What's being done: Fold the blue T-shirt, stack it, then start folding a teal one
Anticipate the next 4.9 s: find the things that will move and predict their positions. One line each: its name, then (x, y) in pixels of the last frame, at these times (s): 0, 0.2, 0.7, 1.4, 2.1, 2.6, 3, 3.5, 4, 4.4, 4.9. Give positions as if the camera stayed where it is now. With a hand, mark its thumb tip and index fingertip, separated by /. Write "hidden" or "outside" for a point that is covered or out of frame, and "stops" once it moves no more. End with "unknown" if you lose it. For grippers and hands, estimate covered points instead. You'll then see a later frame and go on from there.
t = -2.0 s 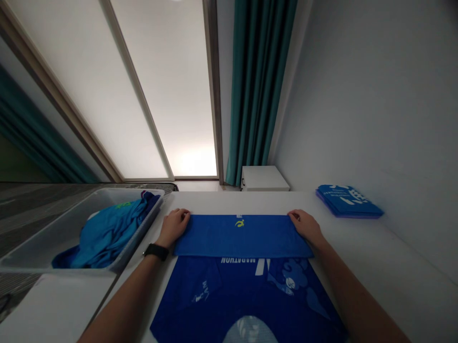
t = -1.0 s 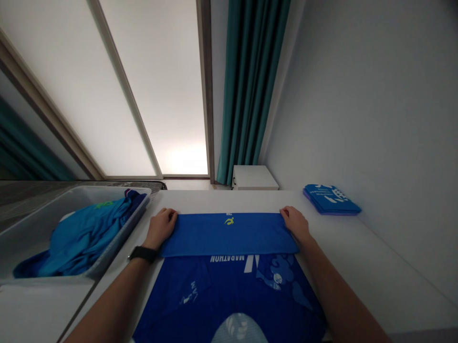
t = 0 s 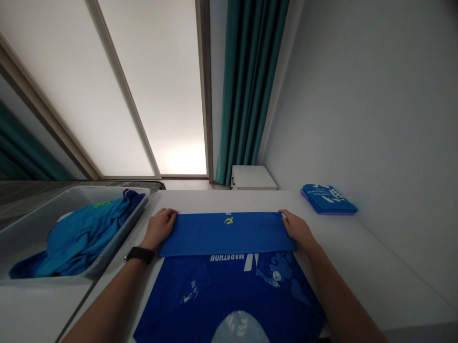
blue marathon T-shirt: (231, 273) (231, 274) (231, 273) (227, 257) stops
left hand: (175, 214)/(177, 215) (175, 214)/(177, 214) (204, 238)/(206, 220) unknown
right hand: (285, 218)/(279, 212) (286, 214)/(282, 209) (256, 229)/(255, 214) (249, 217)/(249, 206) unknown

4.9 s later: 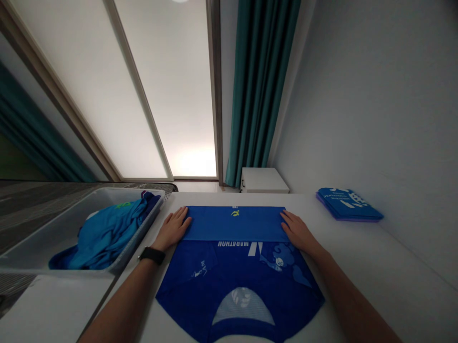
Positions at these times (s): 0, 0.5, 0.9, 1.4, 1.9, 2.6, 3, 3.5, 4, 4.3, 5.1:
blue marathon T-shirt: (239, 260) (238, 261) (238, 260) (238, 260) (238, 260) (238, 261) (239, 254) (238, 246) (238, 237) (238, 240) (238, 254)
left hand: (189, 218)/(188, 208) (189, 210)/(193, 205) (188, 206)/(190, 206) (190, 209)/(192, 206) (190, 207)/(190, 207) (188, 209)/(190, 206) (187, 206)/(191, 202) (184, 199)/(186, 198) (180, 195)/(181, 193) (175, 204)/(175, 203) (166, 260)/(169, 262)
right hand: (283, 223)/(280, 214) (284, 222)/(280, 214) (284, 223)/(279, 214) (281, 210)/(275, 203) (281, 208)/(279, 208) (282, 211)/(280, 210) (282, 205)/(280, 205) (284, 198)/(282, 198) (291, 196)/(288, 194) (296, 204)/(295, 203) (308, 248)/(306, 254)

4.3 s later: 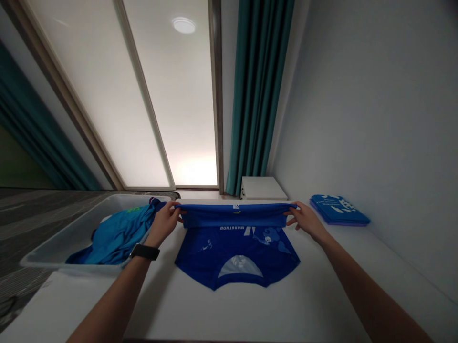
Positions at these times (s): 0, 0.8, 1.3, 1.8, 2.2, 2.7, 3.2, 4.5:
blue marathon T-shirt: (237, 240) (237, 253) (237, 254) (237, 256) (237, 256) (236, 256) (236, 256) (243, 257)
left hand: (182, 208)/(182, 207) (174, 257)/(176, 260) (174, 254)/(173, 254) (173, 260)/(175, 260) (173, 258)/(173, 255) (173, 257)/(174, 257) (173, 257)/(174, 256) (176, 263)/(179, 266)
right hand: (289, 208)/(288, 207) (300, 248)/(299, 254) (298, 248)/(294, 242) (299, 257)/(292, 251) (300, 253)/(292, 248) (300, 255)/(292, 251) (299, 253)/(294, 248) (195, 277)/(190, 260)

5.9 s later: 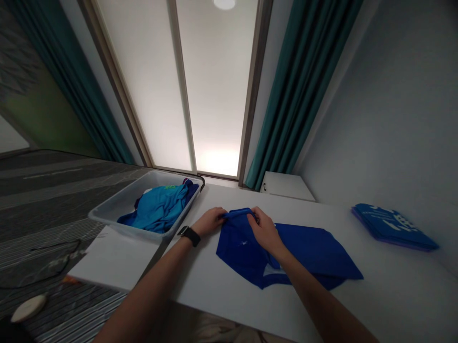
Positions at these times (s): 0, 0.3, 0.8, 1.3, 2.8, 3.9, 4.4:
blue marathon T-shirt: (283, 250) (281, 251) (280, 251) (280, 249) (273, 248) (263, 244) (262, 242)
left hand: (225, 220)/(229, 221) (222, 218)/(229, 217) (221, 211)/(221, 220) (221, 214)/(220, 220) (233, 235)/(229, 217) (252, 243)/(250, 224) (275, 250)/(281, 238)
right hand: (249, 214)/(247, 218) (228, 245)/(225, 245) (222, 257)/(214, 252) (237, 236)/(234, 222) (255, 232)/(258, 217) (272, 236)/(274, 222) (303, 237)/(298, 225)

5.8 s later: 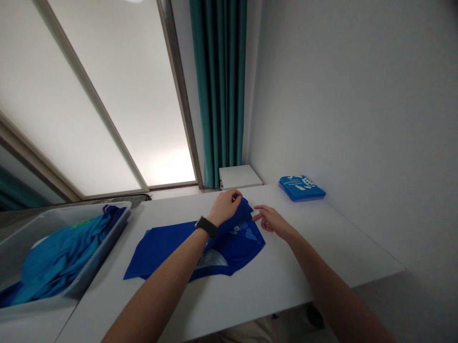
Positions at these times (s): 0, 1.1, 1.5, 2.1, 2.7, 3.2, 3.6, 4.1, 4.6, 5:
left hand: (239, 197)/(242, 198) (260, 259)/(263, 250) (259, 258)/(264, 247) (259, 257)/(263, 245) (200, 242)/(203, 225) (179, 242)/(182, 225) (174, 238)/(176, 224) (149, 228)/(155, 229) (150, 232)/(150, 236) (148, 232)/(150, 235)
right hand: (258, 211)/(253, 209) (253, 210)/(246, 206) (247, 211)/(245, 207) (249, 209)/(248, 211) (228, 227)/(226, 215) (227, 233)/(232, 216) (237, 228)/(243, 214) (240, 226)/(242, 213) (223, 237)/(218, 224) (161, 295)/(147, 281)

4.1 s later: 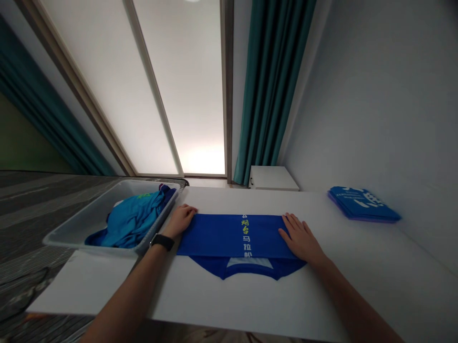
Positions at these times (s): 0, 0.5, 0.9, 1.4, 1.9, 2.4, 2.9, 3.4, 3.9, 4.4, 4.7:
left hand: (194, 210)/(197, 212) (194, 214)/(194, 217) (194, 214)/(193, 216) (193, 213)/(194, 214) (200, 215)/(202, 208) (217, 230)/(218, 215) (204, 216)/(207, 214) (203, 216)/(202, 215) (209, 212)/(211, 212) (218, 252)/(220, 249) (209, 230)/(215, 231)
right hand: (280, 230)/(281, 216) (264, 236)/(258, 222) (207, 274)/(195, 258) (207, 280)/(195, 261) (235, 233)/(230, 219) (275, 226)/(276, 214) (283, 218)/(278, 213) (286, 218)/(284, 219) (285, 218)/(282, 217) (277, 255)/(274, 252) (287, 235)/(282, 237)

